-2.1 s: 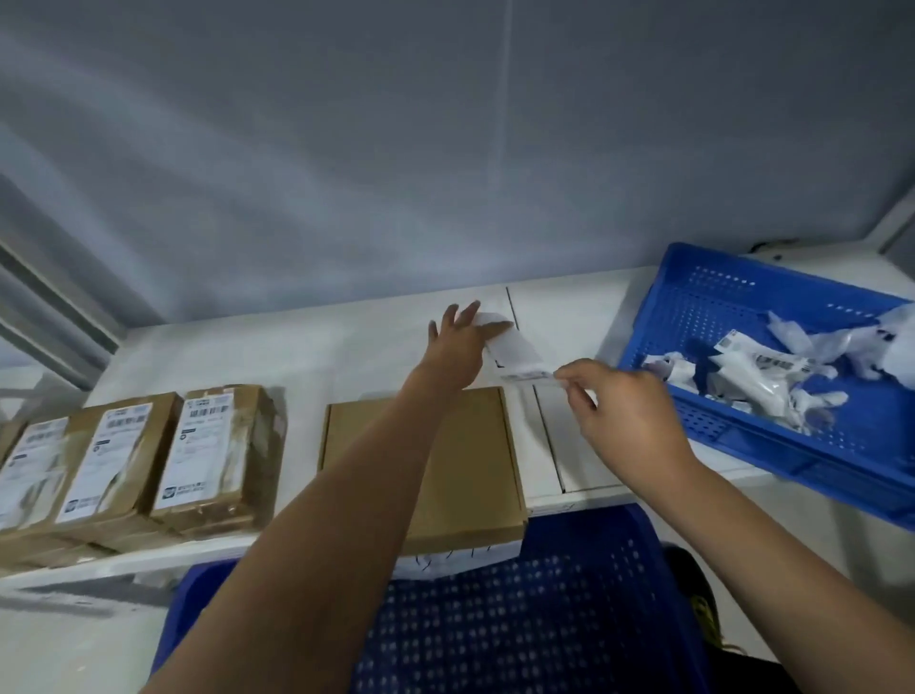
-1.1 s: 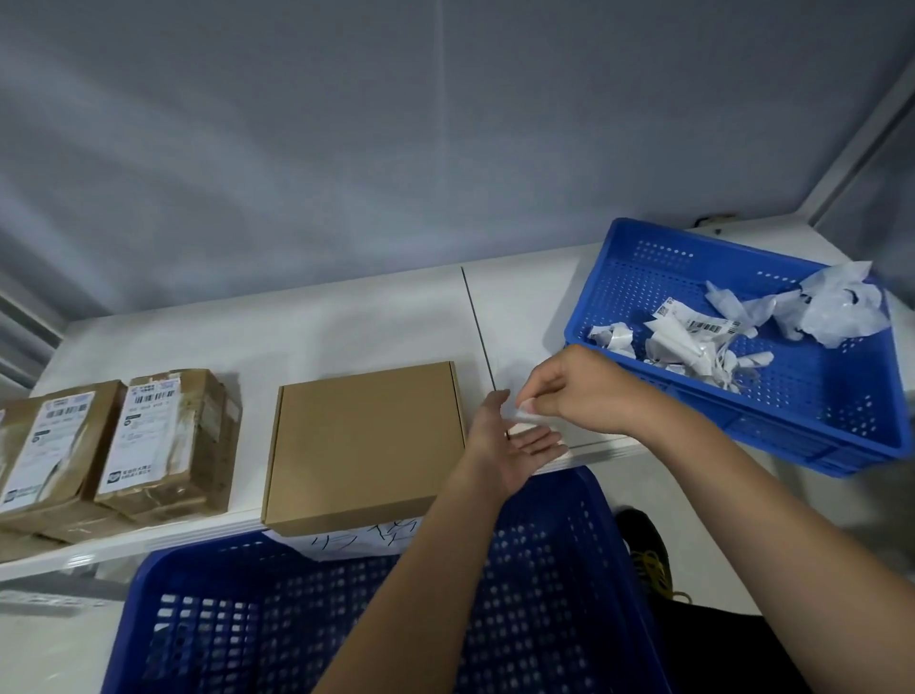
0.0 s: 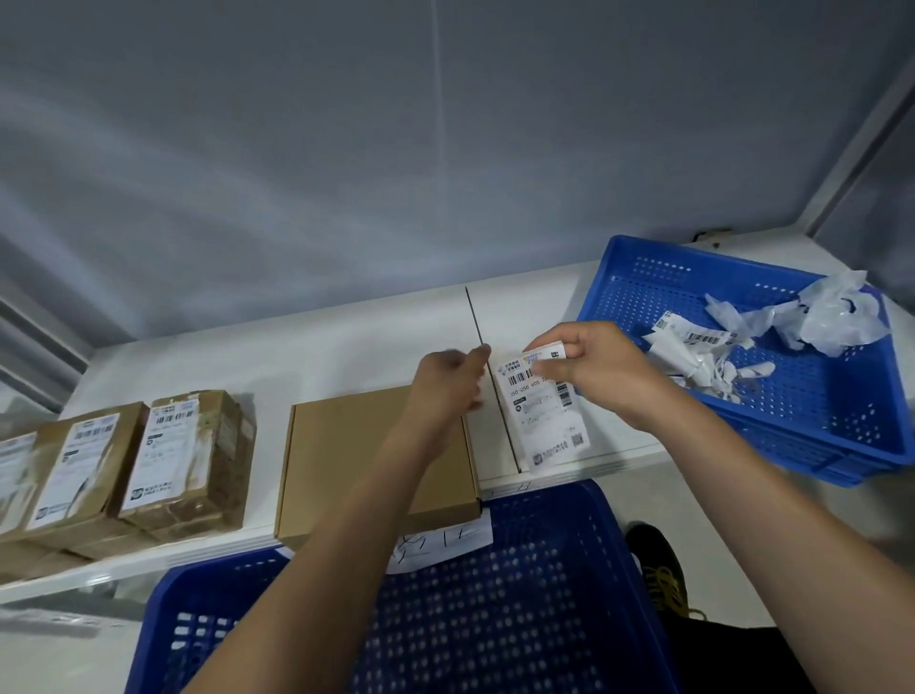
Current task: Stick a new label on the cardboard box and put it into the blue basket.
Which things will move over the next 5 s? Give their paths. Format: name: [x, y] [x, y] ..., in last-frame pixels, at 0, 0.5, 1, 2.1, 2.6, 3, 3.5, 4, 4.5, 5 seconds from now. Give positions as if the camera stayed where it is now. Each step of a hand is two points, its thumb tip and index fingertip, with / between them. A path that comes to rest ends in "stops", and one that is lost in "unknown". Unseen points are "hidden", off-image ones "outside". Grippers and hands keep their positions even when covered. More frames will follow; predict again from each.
white shipping label: [543, 408] [550, 384] [547, 366] [541, 412] [547, 401] [544, 397] [541, 397] [532, 386] [538, 363] [542, 365]
strip of labels on backing paper: [509, 393] [510, 388] [496, 358] [505, 347] [504, 337] [503, 337] [503, 336] [500, 328] [501, 324] [503, 332]
left hand: [485, 343]/[485, 374] [478, 342]/[524, 351] [485, 334]/[521, 339] [491, 358]/[491, 347] [507, 358]/[511, 355] [517, 359]/[509, 354] [523, 348]/[525, 345] [516, 348]/[517, 345] [520, 336]/[524, 332] [513, 359]/[501, 357]
right hand: [527, 364]/[522, 351] [532, 325]/[520, 309] [545, 311]/[535, 295] [541, 371]/[524, 345] [551, 348]/[529, 339] [536, 348]/[530, 332] [533, 344]/[524, 335] [532, 337]/[527, 339] [568, 320]/[560, 316] [559, 321]/[556, 319]

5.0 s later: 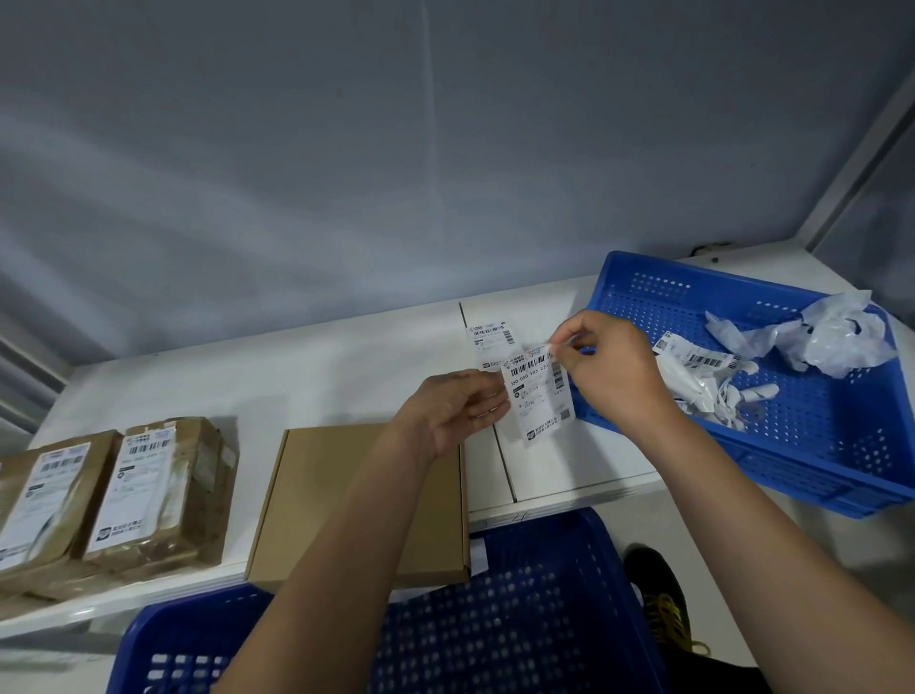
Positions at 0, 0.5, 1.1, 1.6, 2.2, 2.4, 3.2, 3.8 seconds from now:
flat brown cardboard box: [355, 501] [355, 501] [355, 501] [355, 501] [355, 501] [355, 501] [348, 514] [373, 487]
white shipping label: [538, 392] [563, 313] [595, 297] [542, 330] [454, 416] [417, 452] [285, 481] [317, 491]
strip of labels on backing paper: [497, 355] [495, 348] [517, 388] [514, 397] [498, 395] stops
left hand: [507, 385]/[494, 382] [494, 370]/[490, 367] [503, 409]/[486, 396] [489, 407]/[484, 396] [408, 416]/[412, 401] [385, 449]/[380, 447] [249, 501]/[248, 494] [279, 512]/[279, 504]
right hand: [556, 345]/[552, 344] [620, 286]/[619, 280] [664, 288]/[662, 281] [598, 306]/[594, 300] [499, 362]/[490, 360] [460, 391]/[450, 386] [369, 574]/[377, 459] [420, 547]/[390, 457]

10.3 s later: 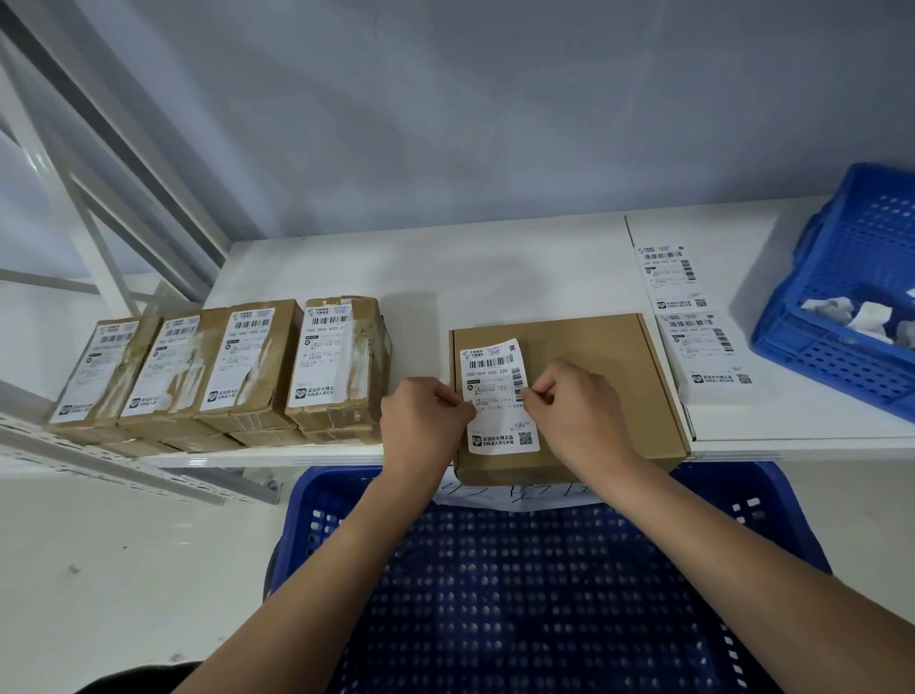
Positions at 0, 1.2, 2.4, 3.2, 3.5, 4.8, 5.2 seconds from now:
flat brown cardboard box: [565, 393] [565, 393] [565, 393] [565, 393] [565, 393] [561, 411] [559, 427]
white shipping label: [499, 398] [493, 399] [501, 393] [501, 393] [501, 393] [499, 404] [486, 421]
left hand: [466, 401]/[463, 401] [480, 419]/[458, 388] [536, 430]/[513, 368] [538, 424]/[518, 366] [546, 459]/[522, 395] [473, 430]/[453, 404] [467, 446]/[443, 433]
right hand: [525, 386]/[536, 400] [503, 401]/[498, 360] [600, 443]/[582, 381] [603, 447]/[579, 384] [606, 448]/[583, 383] [657, 428]/[663, 392] [654, 428]/[671, 415]

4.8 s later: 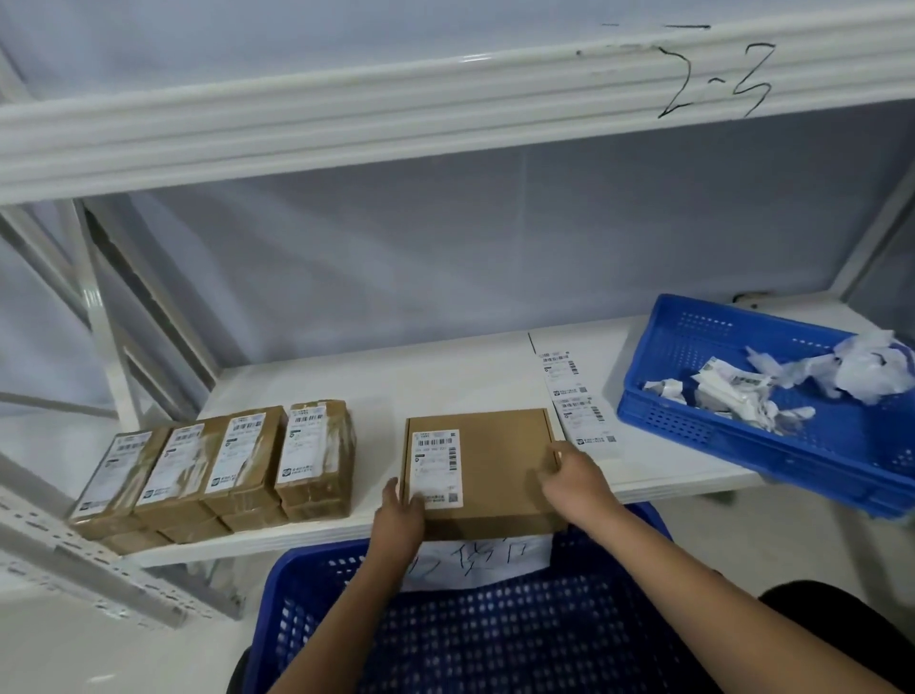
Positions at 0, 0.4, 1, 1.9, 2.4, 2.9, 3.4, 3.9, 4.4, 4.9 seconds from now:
flat brown cardboard box: [480, 469] [478, 480] [461, 479] [454, 452] [454, 459] [454, 480] [451, 473] [430, 515] [423, 563] [424, 603]
white shipping label: [436, 469] [427, 483] [396, 486] [396, 465] [396, 476] [400, 507] [396, 491] [374, 530] [362, 580] [362, 621]
left hand: [418, 492]/[403, 476] [414, 503]/[396, 498] [390, 516]/[357, 468] [379, 474]/[366, 456] [379, 494]/[358, 466] [389, 521]/[376, 493] [396, 519]/[363, 483] [358, 548]/[342, 520] [358, 587]/[328, 561] [362, 625]/[331, 600]
right hand: [540, 470]/[546, 448] [538, 471]/[554, 464] [532, 486]/[547, 454] [510, 435]/[536, 422] [513, 435]/[537, 426] [509, 451]/[533, 437] [512, 448]/[529, 443] [501, 487]/[504, 525] [464, 544]/[489, 560] [465, 578]/[485, 595]

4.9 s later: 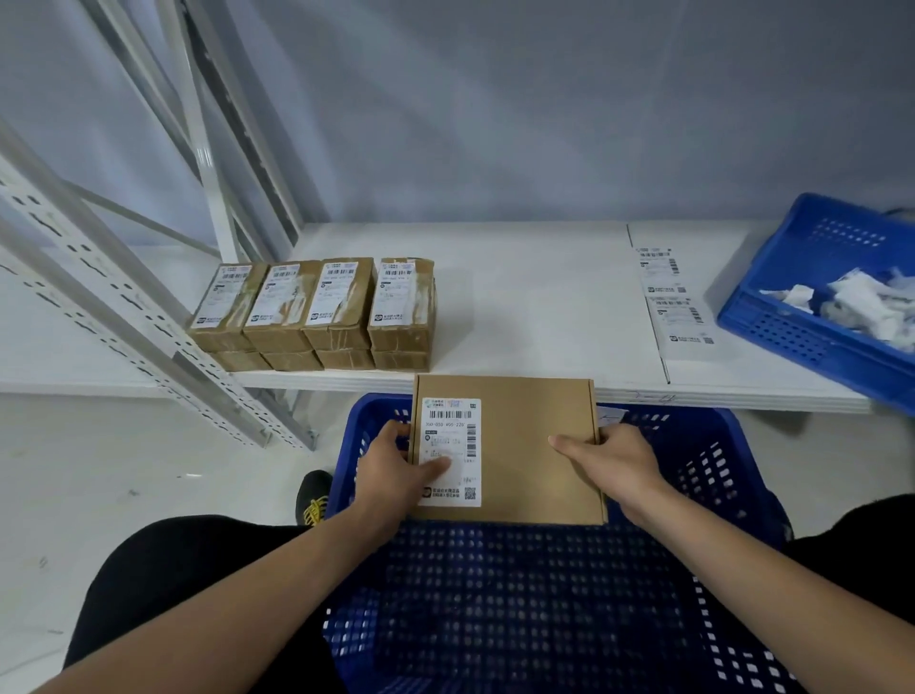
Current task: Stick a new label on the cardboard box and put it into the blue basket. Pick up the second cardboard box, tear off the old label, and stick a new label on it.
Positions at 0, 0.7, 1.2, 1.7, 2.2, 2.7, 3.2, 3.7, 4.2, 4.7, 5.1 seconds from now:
flat brown cardboard box: [506, 449] [501, 503] [487, 517] [475, 515] [457, 502] stops
white shipping label: [450, 452] [453, 508] [445, 515] [437, 515] [421, 499] stops
left hand: [447, 457]/[420, 433] [454, 511]/[431, 498] [445, 519]/[424, 508] [434, 519]/[423, 507] [433, 565]/[435, 512] [428, 533]/[437, 494] [444, 525]/[445, 495] [452, 466]/[450, 438] [360, 323]/[345, 273] [354, 308]/[347, 276] [351, 318]/[353, 285]
right hand: [549, 435]/[565, 453] [530, 487]/[559, 491] [516, 506]/[535, 514] [504, 506]/[522, 509] [476, 539]/[489, 479] [470, 537]/[484, 479] [493, 498]/[494, 489] [486, 460]/[479, 436] [389, 325]/[405, 279] [359, 312]/[403, 283] [361, 300]/[418, 260]

